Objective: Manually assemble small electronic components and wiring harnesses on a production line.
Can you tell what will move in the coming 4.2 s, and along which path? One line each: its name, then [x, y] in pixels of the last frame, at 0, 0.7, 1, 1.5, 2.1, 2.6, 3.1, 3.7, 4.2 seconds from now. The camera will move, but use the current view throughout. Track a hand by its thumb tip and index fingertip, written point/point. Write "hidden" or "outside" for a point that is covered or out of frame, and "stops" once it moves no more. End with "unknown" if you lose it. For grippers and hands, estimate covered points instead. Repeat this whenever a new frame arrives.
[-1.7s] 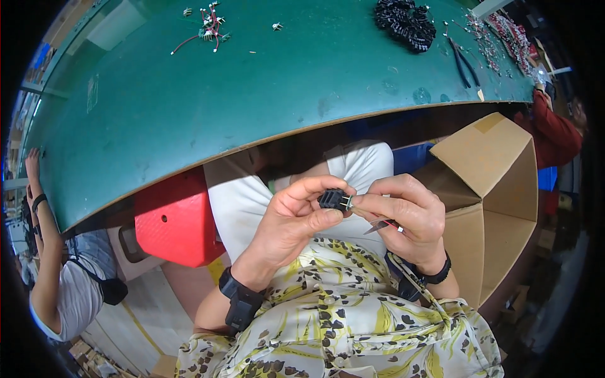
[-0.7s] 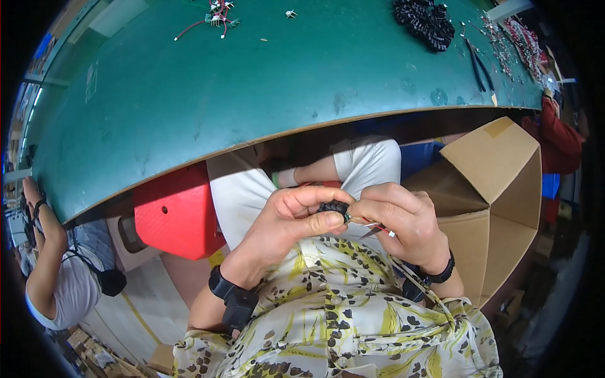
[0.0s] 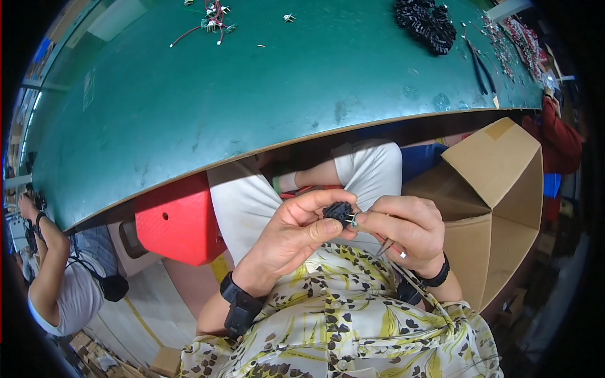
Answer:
metal tweezers: [385, 247] [375, 242] [383, 245] [361, 246] [385, 227] [383, 219] [375, 210] [362, 226] [382, 211]
black plastic housing: [337, 213] [333, 216] [335, 216] [329, 212] [334, 206] [331, 206] [351, 201] [350, 221] [338, 197]
small circuit board with red wire: [354, 219] [347, 222] [352, 220] [347, 215] [350, 210] [344, 212] [354, 207] [345, 225] [338, 202]
left hand: [336, 223]/[352, 192] [342, 233]/[350, 201] [343, 236]/[351, 200] [338, 230]/[343, 196] [341, 231]/[348, 196] [337, 229]/[343, 176] [320, 200]/[330, 176] [341, 221]/[346, 197] [338, 214]/[343, 186]
right hand: [364, 226]/[363, 219] [361, 227]/[355, 216] [359, 227]/[358, 218] [371, 224]/[358, 212] [355, 222]/[358, 209] [354, 225]/[354, 197] [358, 217]/[354, 186] [358, 225]/[343, 203] [366, 221]/[366, 195]

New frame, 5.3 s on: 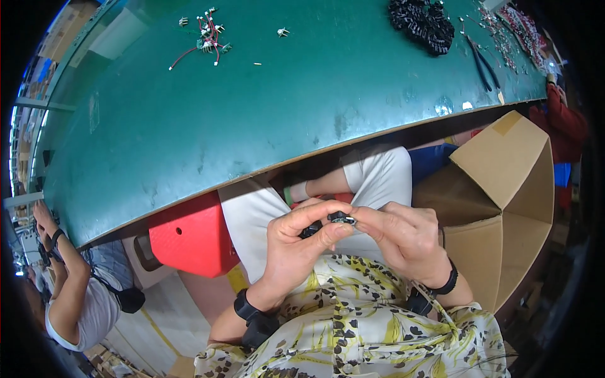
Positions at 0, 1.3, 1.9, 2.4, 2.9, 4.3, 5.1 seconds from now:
metal tweezers: [354, 221] [358, 209] [349, 215] [359, 205] [318, 126] outside [394, 132]
black plastic housing: [338, 217] [327, 208] [332, 215] [251, 186] [94, 153] stops
small circuit board with red wire: [346, 220] [334, 209] [339, 215] [182, 176] [97, 150] stops
black plastic housing: hidden hidden hidden hidden [194, 192] [281, 188] [319, 186]
small circuit board with red wire: hidden hidden hidden hidden hidden [270, 30] [355, 159]
left hand: [348, 230]/[349, 206] [337, 218]/[328, 193] [342, 232]/[335, 205] [248, 197]/[240, 175] [180, 181]/[185, 141] [258, 187]/[291, 160] [297, 192]/[312, 161]
right hand: [362, 227]/[355, 211] [354, 214]/[349, 199] [350, 222]/[345, 209] [344, 217]/[342, 195] [302, 140]/[305, 115] [267, 21]/[270, 27] [369, 153]/[360, 145]

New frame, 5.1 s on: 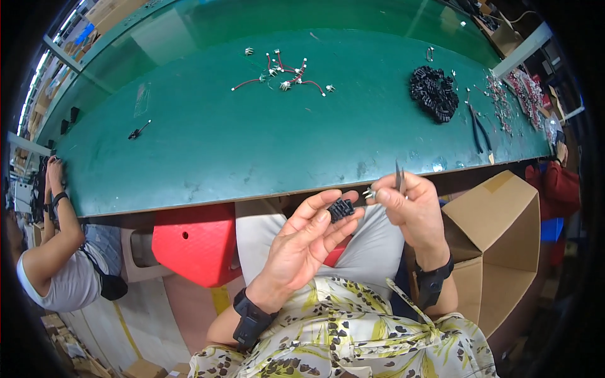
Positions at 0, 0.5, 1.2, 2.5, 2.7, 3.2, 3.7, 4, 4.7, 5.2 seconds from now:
metal tweezers: [400, 178] [392, 209] [390, 223] [391, 231] [393, 235] [392, 239] [379, 239] [370, 240] [382, 236] [384, 236]
black plastic housing: [340, 210] [354, 216] [344, 219] [353, 220] [351, 218] [357, 221] [357, 222] [352, 224] [350, 220] [359, 227]
small circuit board with red wire: [370, 194] [363, 214] [362, 221] [368, 221] [370, 224] [371, 223] [366, 222] [361, 225] [359, 224] [368, 230]
left hand: [324, 211]/[338, 191] [335, 218]/[346, 203] [321, 215]/[342, 206] [346, 235]/[352, 207] [343, 233]/[353, 209] [353, 238]/[359, 210] [355, 239]/[360, 213] [353, 243]/[361, 218] [351, 240]/[357, 212] [350, 238]/[357, 215]
right hand: [381, 190]/[375, 185] [369, 218]/[368, 208] [368, 227]/[369, 217] [370, 234]/[374, 221] [371, 234]/[376, 223] [370, 235]/[375, 223] [375, 234]/[373, 224] [367, 236]/[368, 225] [363, 236]/[365, 218] [367, 242]/[366, 218]

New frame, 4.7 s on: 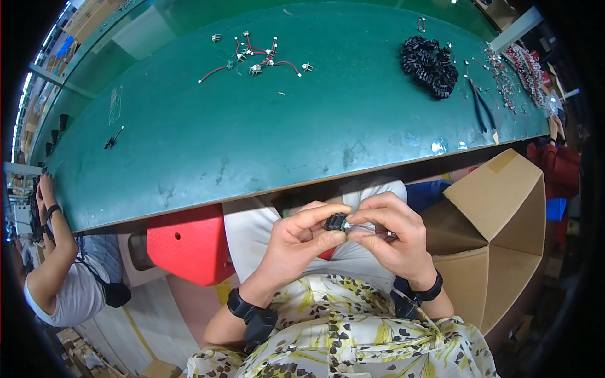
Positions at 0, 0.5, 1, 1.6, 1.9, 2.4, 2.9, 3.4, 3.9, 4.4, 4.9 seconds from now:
metal tweezers: [376, 234] [379, 234] [375, 244] [363, 240] [358, 239] [357, 228] [350, 215] [350, 227] [359, 222] [352, 223] [343, 225]
black plastic housing: [336, 222] [344, 229] [350, 238] [340, 234] [342, 235] [341, 227] [318, 214] [337, 224] [275, 197] [113, 138] [113, 138]
small circuit board with red wire: [346, 226] [356, 231] [354, 241] [346, 238] [345, 239] [344, 231] [321, 215] [340, 227] [279, 196] [117, 133] [117, 133]
black plastic housing: hidden hidden hidden [322, 237] [325, 238] [325, 230] [306, 220] [316, 229] [250, 209] [234, 192] [310, 222]
left hand: [341, 238]/[347, 207] [340, 238]/[348, 209] [344, 241]/[353, 227] [345, 245]/[348, 220] [348, 246]/[350, 222] [348, 234]/[351, 214] [332, 220]/[328, 197] [344, 235]/[343, 215] [277, 207]/[270, 185] [193, 176]/[228, 147] [289, 207]/[322, 177]
right hand: [355, 234]/[355, 215] [359, 241]/[357, 216] [362, 254]/[357, 228] [370, 244]/[372, 232] [367, 244]/[368, 233] [367, 233]/[367, 222] [364, 223]/[363, 209] [357, 233]/[356, 222] [349, 228]/[347, 215] [333, 233]/[336, 211] [325, 237]/[320, 205]

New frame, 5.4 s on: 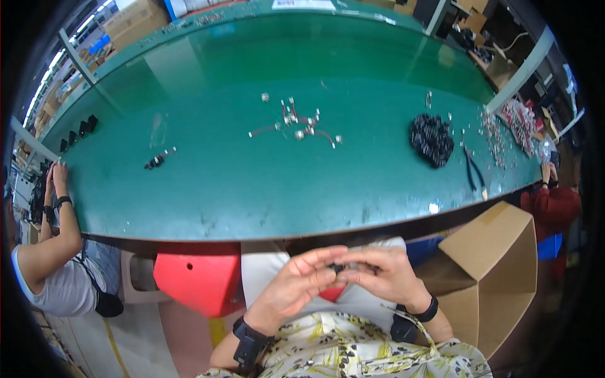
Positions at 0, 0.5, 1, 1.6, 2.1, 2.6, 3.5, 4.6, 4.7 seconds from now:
metal tweezers: [359, 269] [324, 134] [338, 124] [364, 145] [348, 156] [341, 192] [339, 213] [315, 221] [316, 221]
black plastic housing: [337, 268] [322, 259] [320, 244] [312, 171] [316, 168] [300, 185] [301, 229] [288, 229] [288, 229]
tangled circuit boards with red wires: hidden hidden [321, 132] [345, 158] [330, 170] [315, 193] [322, 225] [305, 218] [305, 219]
left hand: [329, 272]/[342, 247] [317, 269]/[327, 250] [317, 255]/[324, 235] [326, 178]/[312, 159] [327, 175]/[315, 156] [303, 191]/[299, 173] [322, 235]/[317, 219] [302, 228]/[296, 215] [302, 228]/[295, 215]
right hand: [344, 277]/[340, 256] [320, 143]/[319, 131] [326, 130]/[331, 135] [352, 153]/[349, 157] [337, 174]/[336, 173] [326, 197]/[322, 181] [328, 221]/[324, 215] [324, 227]/[324, 222] [324, 226]/[323, 221]

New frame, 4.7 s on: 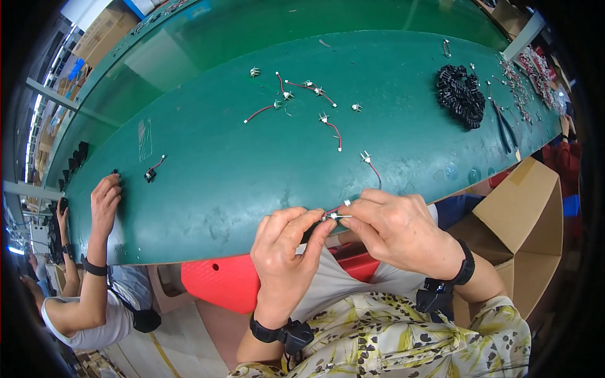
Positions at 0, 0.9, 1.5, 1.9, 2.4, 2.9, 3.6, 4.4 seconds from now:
tangled circuit boards with red wires: [329, 216] [323, 215] [323, 215] [326, 211] [326, 209] [327, 209] [333, 205] [338, 208]
left hand: [326, 225]/[317, 214] [322, 224]/[315, 210] [322, 222]/[316, 211] [324, 221]/[317, 210] [323, 220]/[318, 212] [324, 220]/[319, 212] [328, 219]/[324, 210] [335, 218]/[330, 212]
right hand: [352, 222]/[350, 215] [355, 226]/[351, 217] [354, 224]/[352, 218] [352, 221]/[347, 215] [358, 221]/[351, 214] [364, 224]/[352, 214] [359, 215]/[345, 197] [368, 216]/[363, 211]

